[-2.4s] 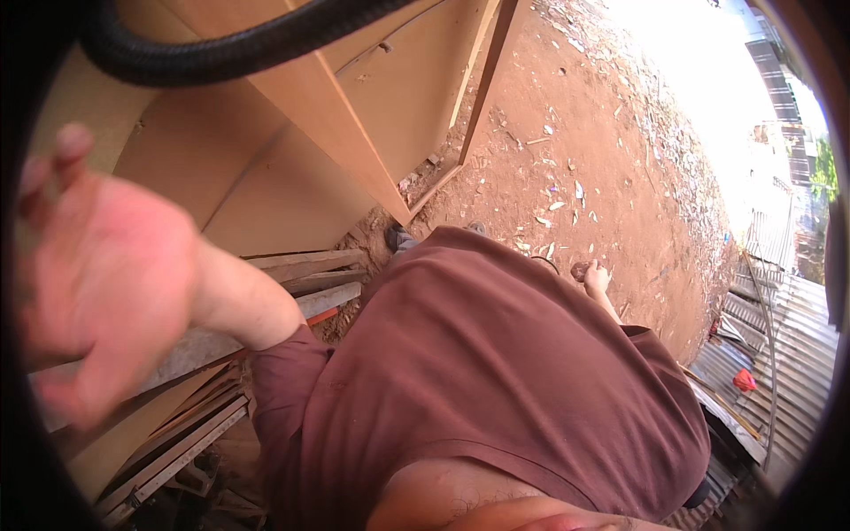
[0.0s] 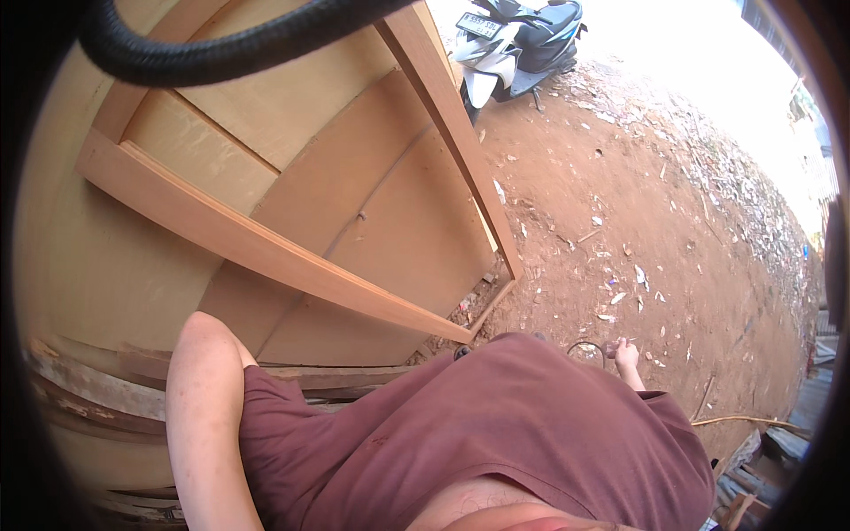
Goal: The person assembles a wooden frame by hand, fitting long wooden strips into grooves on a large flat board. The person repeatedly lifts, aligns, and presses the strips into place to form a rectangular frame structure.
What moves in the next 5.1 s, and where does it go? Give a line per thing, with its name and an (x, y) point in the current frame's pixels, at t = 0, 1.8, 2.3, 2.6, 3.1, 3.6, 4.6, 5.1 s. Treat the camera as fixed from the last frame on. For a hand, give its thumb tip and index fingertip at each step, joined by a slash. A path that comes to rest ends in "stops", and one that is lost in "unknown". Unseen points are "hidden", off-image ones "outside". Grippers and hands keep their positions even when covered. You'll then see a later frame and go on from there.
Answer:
rectangular wooden door frame: (305, 272) (305, 272) (305, 272) (305, 272) (305, 272) (247, 200) (275, 214) (270, 214)
dark sandpaper piece: (612, 349) (585, 309) (540, 259) (479, 105) outside (106, 75) hidden hidden
right hand: (622, 338)/(620, 349) (582, 299)/(588, 306) (550, 247)/(547, 258) (490, 108)/(486, 98) (191, 22)/outside (95, 84)/(107, 67) unknown

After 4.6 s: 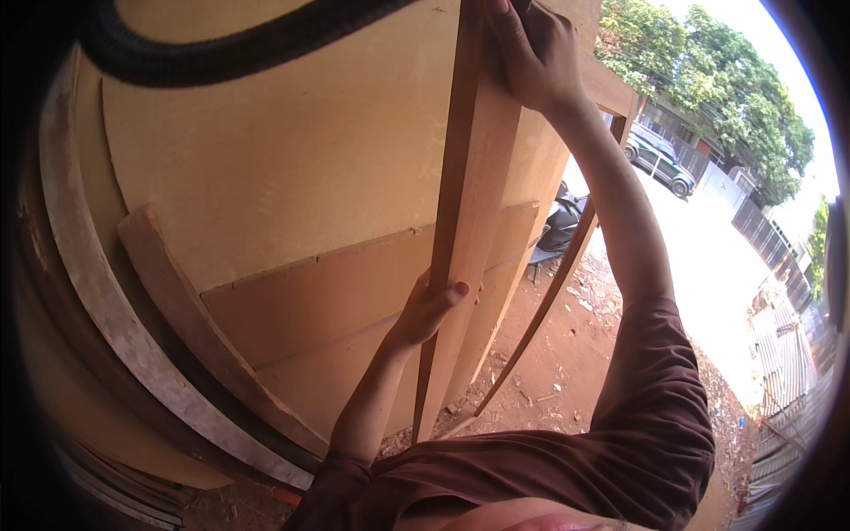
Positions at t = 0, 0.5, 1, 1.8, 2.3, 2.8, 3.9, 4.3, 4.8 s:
rectangular wooden door frame: (462, 246) (463, 243) (438, 253) (404, 271) (381, 254) (377, 244) (396, 232) (405, 238) (441, 220)
dark sandpaper piece: (518, 7) (567, 28) (602, 62) (616, 126) (570, 203) (523, 332) (495, 52) (366, 121) (416, 258)
left hand: (466, 280)/(477, 276) (467, 290)/(476, 284) (456, 294)/(456, 265) (415, 309)/(423, 268) (377, 287)/(394, 252) (381, 282)/(396, 247) (400, 248)/(414, 232) (348, 229)/(423, 228) (386, 264)/(450, 275)
right hand: outside/(489, 12) (571, 30)/(564, 44) (613, 63)/(601, 67) (629, 121)/(615, 116) (579, 196)/(559, 205) (533, 325)/(521, 336) (496, 44)/(490, 22) (359, 158)/(344, 140) (418, 298)/(408, 275)

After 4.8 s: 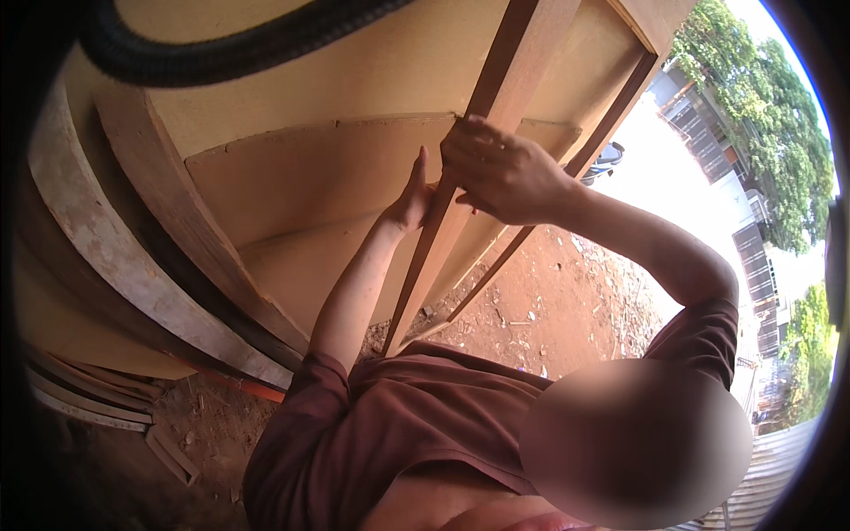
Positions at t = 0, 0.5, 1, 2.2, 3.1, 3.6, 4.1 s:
rectangular wooden door frame: (486, 113) (544, 157) (642, 152) (553, 231) (534, 185) (502, 169) (423, 163)
dark sandpaper piece: (461, 143) (489, 177) (581, 170) (645, 123) hidden hidden hidden
left hand: (413, 144)/(479, 173) (502, 255)/(509, 222) (522, 283)/(528, 257) (500, 305)/(510, 277) (481, 296)/(499, 270) (476, 298)/(498, 265) (460, 287)/(474, 248)
right hand: (452, 190)/(446, 161) (499, 217)/(484, 189) (564, 215)/(573, 204) (612, 135)/(649, 128) unknown

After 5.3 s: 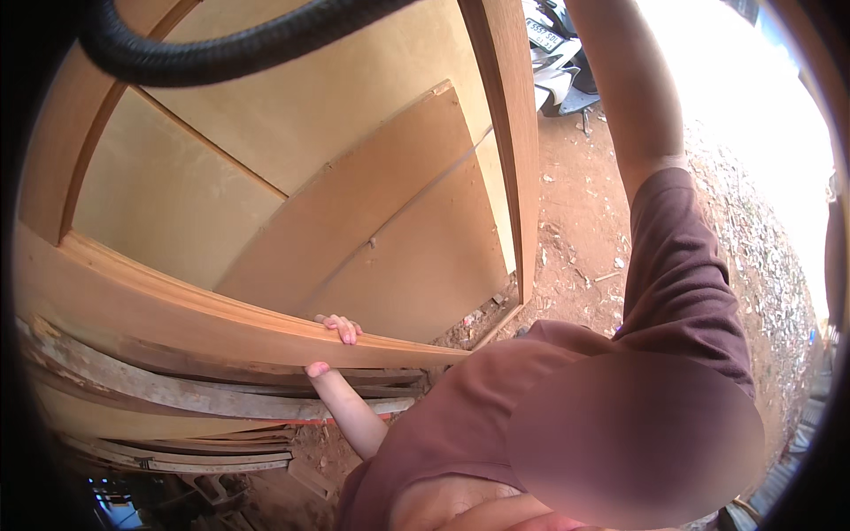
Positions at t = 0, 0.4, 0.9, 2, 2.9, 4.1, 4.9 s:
rectangular wooden door frame: (259, 332) (258, 326) (260, 334) (258, 329) (239, 292) (257, 282) (257, 316)
dark sandpaper piece: hidden hidden (523, 134) (525, 219) outside (71, 243) hidden
left hand: (326, 370)/(330, 325) (323, 364)/(327, 318) (311, 362)/(314, 309) (224, 299)/(195, 310) (265, 281)/(230, 285) (219, 311)/(278, 248) (271, 349)/(254, 280)

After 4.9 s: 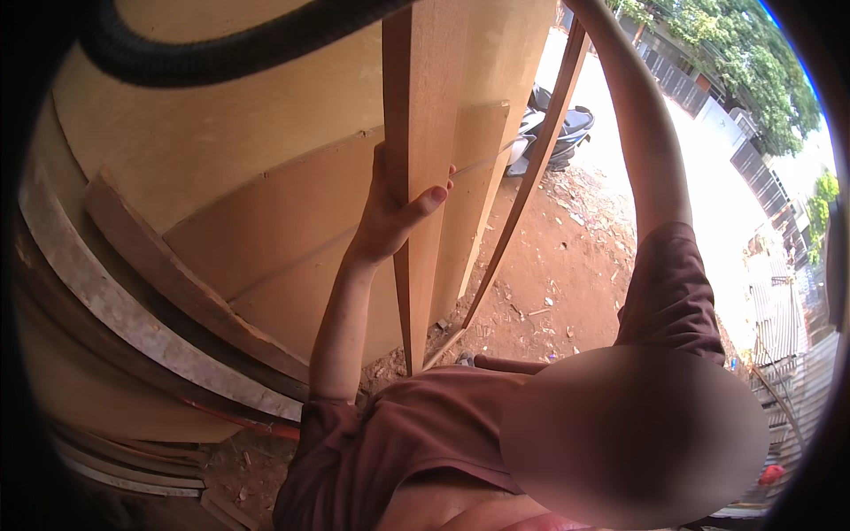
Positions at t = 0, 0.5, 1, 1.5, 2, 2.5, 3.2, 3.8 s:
rectangular wooden door frame: (420, 166) (442, 157) (454, 134) (440, 137) (443, 151) (438, 158) (431, 156) (437, 152)
left hand: (445, 187)/(419, 142) (469, 216)/(452, 168) (476, 184)/(458, 141) (457, 181)/(442, 141) (461, 203)/(445, 155) (453, 210)/(436, 160) (447, 209)/(430, 160) (449, 203)/(431, 162)

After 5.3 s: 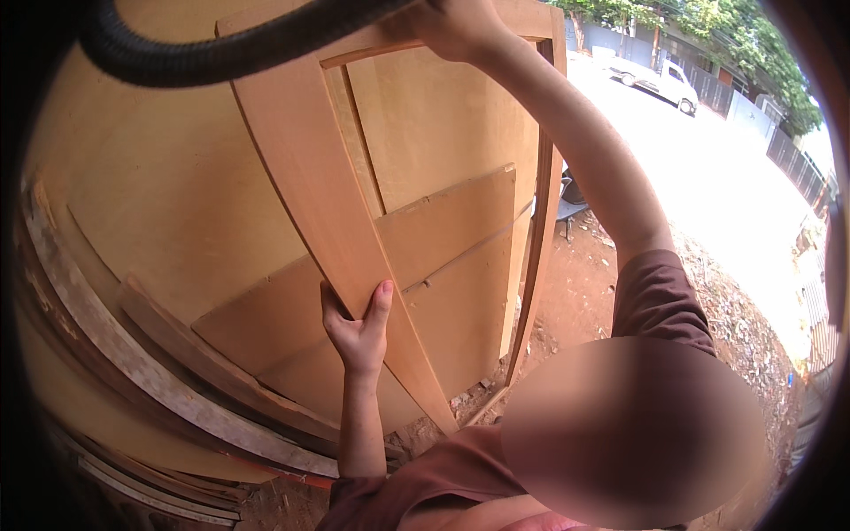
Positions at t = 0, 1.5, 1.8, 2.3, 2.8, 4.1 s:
rectangular wooden door frame: (348, 246) (333, 293) (355, 260) (361, 264) (367, 260) (420, 307)
dark sandpaper piece: (398, 23) (517, 13) (453, 14) (354, 64) hidden (537, 21)
left hand: (386, 282)/(357, 269) (364, 302)/(324, 286) (386, 275)/(352, 255) (383, 278)/(364, 267) (389, 279)/(370, 270) (452, 350)/(425, 340)
right hand: outside (516, 2)/outside outside outside (240, 11)/(233, 8) outside

